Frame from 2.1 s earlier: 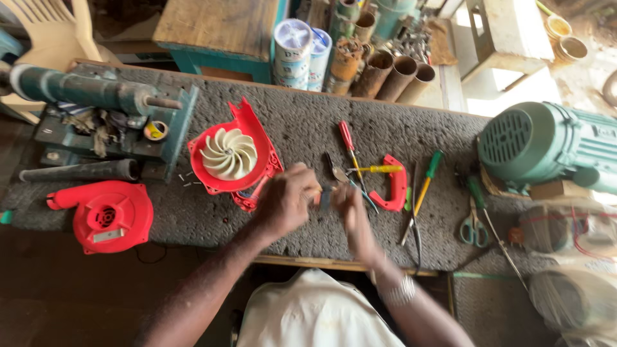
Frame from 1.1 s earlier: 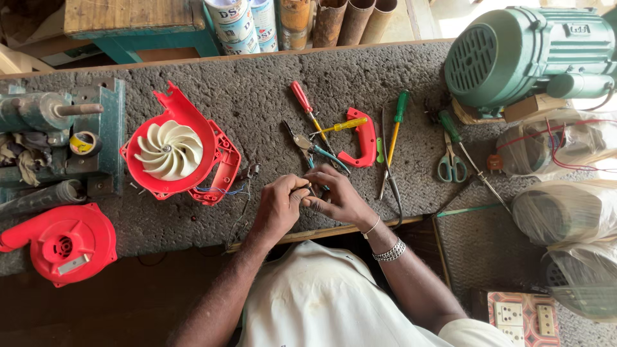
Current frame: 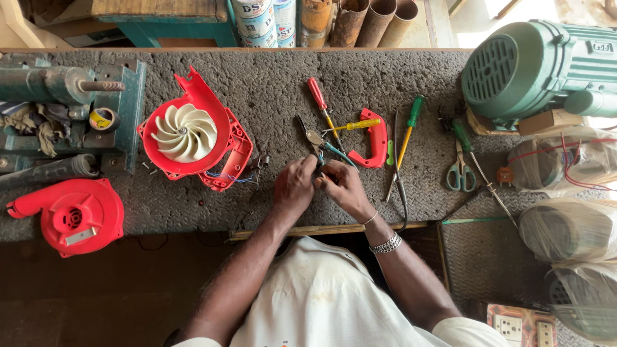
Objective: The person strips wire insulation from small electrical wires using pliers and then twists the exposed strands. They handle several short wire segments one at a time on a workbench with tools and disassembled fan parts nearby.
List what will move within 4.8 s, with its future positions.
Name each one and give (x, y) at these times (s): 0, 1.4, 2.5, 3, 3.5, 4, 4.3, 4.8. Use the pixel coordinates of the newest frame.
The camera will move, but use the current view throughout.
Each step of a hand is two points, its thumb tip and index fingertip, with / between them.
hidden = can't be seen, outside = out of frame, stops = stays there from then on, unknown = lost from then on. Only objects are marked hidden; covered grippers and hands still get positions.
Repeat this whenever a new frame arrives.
teal-handled pliers: (320, 144) (321, 146) (346, 184) (348, 180) (371, 183) (386, 189) stops
small black electrical part: (318, 173) (276, 182) (322, 159) (340, 158) (367, 160) (388, 168) stops
thin yellowish strip: hidden (302, 186) (342, 152) (358, 149) (387, 156) (408, 166) stops
left hand: (311, 167)/(311, 169) (285, 186)/(278, 179) (319, 163)/(318, 157) (337, 164)/(337, 158) (363, 164)/(365, 157) (383, 170)/(384, 164) stops
right hand: (316, 182)/(320, 180) (328, 165)/(339, 161) (343, 224)/(333, 191) (347, 220)/(337, 183) (363, 215)/(368, 183) (380, 218)/(379, 198) (376, 218)/(380, 191) (373, 208)/(369, 192)

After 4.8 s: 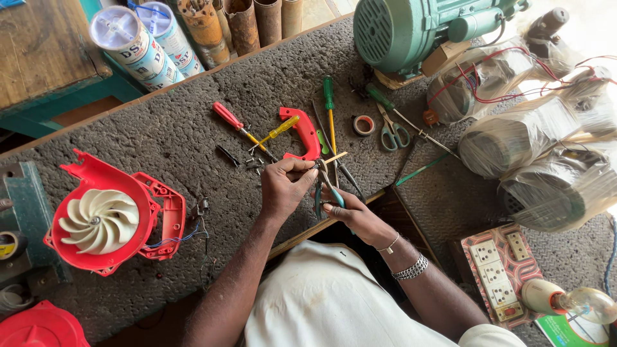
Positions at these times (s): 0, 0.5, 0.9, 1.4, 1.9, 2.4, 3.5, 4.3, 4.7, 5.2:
teal-handled pliers: (324, 181) (350, 159) (327, 170) (281, 171) stops
small black electrical part: (317, 164) (314, 164) (312, 163) (256, 210) (250, 221) (249, 218) (251, 221) (248, 223) (251, 220) (254, 225)
thin yellowish strip: (335, 157) (360, 140) hidden hidden hidden hidden hidden hidden hidden hidden
left hand: (314, 170)/(314, 164) (346, 142)/(345, 139) (308, 168)/(306, 162) (253, 216)/(250, 209) (249, 231)/(243, 220) (242, 229)/(236, 222) (242, 229)/(239, 227) (239, 230)/(235, 228) (240, 225)/(239, 223) (244, 228)/(243, 228)
right hand: (325, 207)/(317, 191) (347, 174)/(338, 175) (322, 191)/(332, 174) (279, 197)/(274, 187) (258, 225)/(257, 215) (260, 221)/(257, 209) (261, 221)/(254, 214) (261, 226)/(256, 216) (265, 222)/(260, 212) (262, 227)/(264, 218)

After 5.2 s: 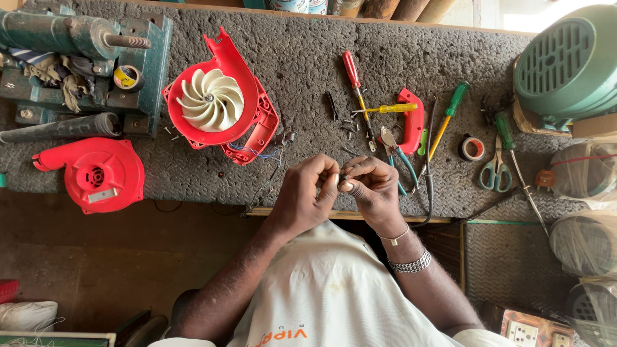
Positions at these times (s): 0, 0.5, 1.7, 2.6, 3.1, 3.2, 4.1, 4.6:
small black electrical part: (341, 178) (351, 172) (353, 172) (341, 175) (292, 170) (280, 170) (248, 183) (277, 172)
left hand: (335, 176)/(334, 175) (346, 170)/(342, 172) (344, 173)/(346, 170) (332, 175)/(333, 170) (282, 171)/(280, 171) (269, 170)/(267, 170) (233, 182)/(232, 180) (265, 172)/(274, 170)
right hand: (344, 185)/(350, 178) (350, 184)/(357, 173) (354, 181)/(357, 170) (342, 184)/(347, 175) (297, 179)/(300, 168) (287, 180)/(290, 169) (257, 192)/(263, 184) (286, 179)/(286, 173)

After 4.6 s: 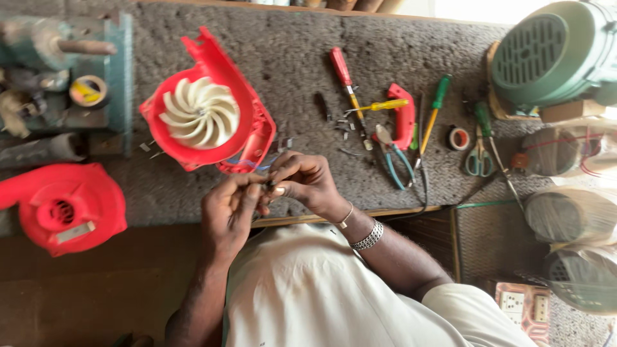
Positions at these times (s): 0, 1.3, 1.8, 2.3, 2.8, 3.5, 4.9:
small black electrical part: (269, 183) (282, 168) (300, 158) (319, 153) (320, 152) (323, 149) (330, 152)
left hand: (256, 185)/(265, 181) (267, 178)/(270, 173) (294, 163)/(291, 154) (313, 155)/(313, 151) (316, 153)/(315, 152) (315, 154)/(313, 147) (321, 144)/(323, 152)
right hand: (279, 190)/(278, 183) (293, 172)/(288, 161) (305, 169)/(304, 158) (325, 158)/(322, 151) (324, 161)/(324, 151) (334, 156)/(330, 145) (337, 158)/(336, 148)

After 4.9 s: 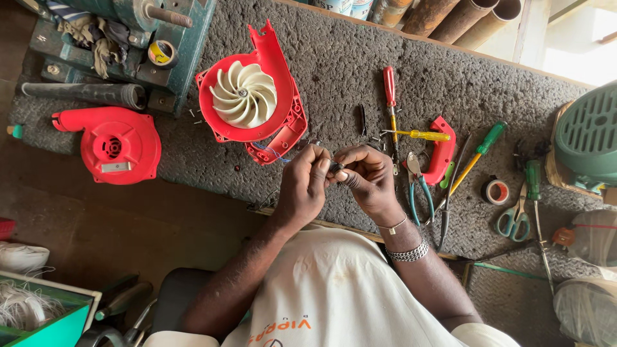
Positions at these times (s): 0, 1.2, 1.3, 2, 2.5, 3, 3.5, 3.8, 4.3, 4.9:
long dark gray wire sleeve: (446, 202) (446, 202) (446, 202) (474, 226) (489, 234) (517, 295) (536, 210) (486, 214) stops
thin blue and black wires: (280, 156) (280, 156) (280, 156) (280, 156) (280, 156) (280, 156) (280, 156) (280, 156) (280, 156) (334, 196)
left hand: (327, 158)/(328, 165) (328, 241)/(334, 231) (332, 242)/(339, 234) (405, 268)/(405, 258) (496, 265)/(503, 262) (344, 56)/(351, 30) (348, 189)/(364, 170) (330, 245)/(332, 238) (319, 223)/(307, 198) (321, 228)/(319, 218)
right hand: (341, 175)/(343, 165) (409, 230)/(410, 224) (424, 245)/(426, 241) (464, 245)/(483, 247) (476, 274)/(477, 271) (523, 312)/(521, 308) (520, 219)/(547, 214) (360, 239)/(358, 222) (372, 190)/(366, 185) (342, 204)/(332, 205)

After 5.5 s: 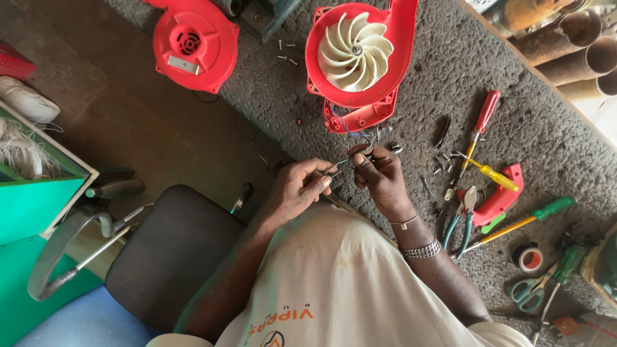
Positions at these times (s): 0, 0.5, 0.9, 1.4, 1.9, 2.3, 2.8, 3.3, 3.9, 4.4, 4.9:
thin blue and black wires: (352, 156) (366, 149) (379, 147) (381, 142) (381, 140) (372, 121) (378, 133) (380, 133) (380, 133) (383, 129) (384, 129)
left hand: (328, 178)/(334, 171) (346, 169)/(355, 163) (372, 160)/(374, 164) (382, 158)/(380, 157) (379, 150)/(373, 151) (362, 128)/(360, 137) (375, 143)/(367, 151) (374, 143)/(365, 149) (377, 140)/(370, 148) stops
right hand: (356, 157)/(350, 155) (392, 155)/(396, 144) (375, 164)/(370, 170) (384, 162)/(387, 162) (399, 157)/(381, 172) (381, 167)/(377, 169) (379, 159)/(370, 166) (382, 157)/(373, 166) (379, 156)/(376, 159) (381, 155)/(373, 161) (383, 153)/(375, 165)

